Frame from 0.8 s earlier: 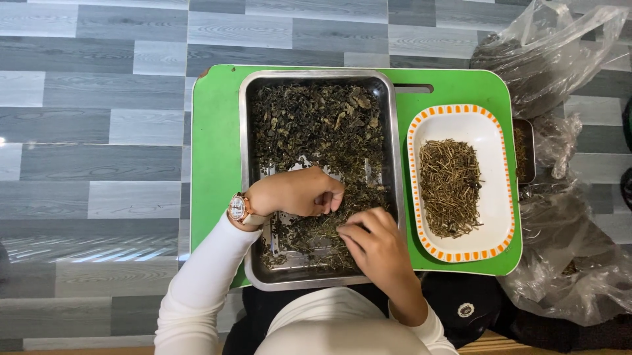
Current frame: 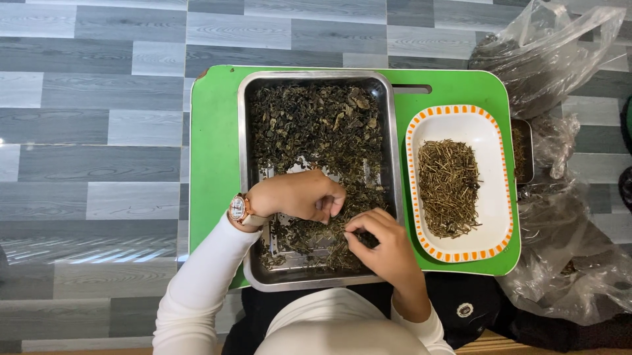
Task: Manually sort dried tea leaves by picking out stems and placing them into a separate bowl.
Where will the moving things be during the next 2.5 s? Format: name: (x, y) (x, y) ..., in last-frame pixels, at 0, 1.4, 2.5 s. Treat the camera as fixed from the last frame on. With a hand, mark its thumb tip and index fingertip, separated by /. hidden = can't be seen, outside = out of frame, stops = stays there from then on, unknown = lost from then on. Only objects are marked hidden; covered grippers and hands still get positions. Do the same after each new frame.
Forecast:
small dried tea sprig: (343, 230) (357, 223) (366, 220)
left hand: (326, 222)/(334, 218) (356, 219)/(354, 219) (367, 223)/(367, 220)
right hand: (347, 233)/(348, 234) (361, 230)/(366, 229) (359, 224)/(364, 225)

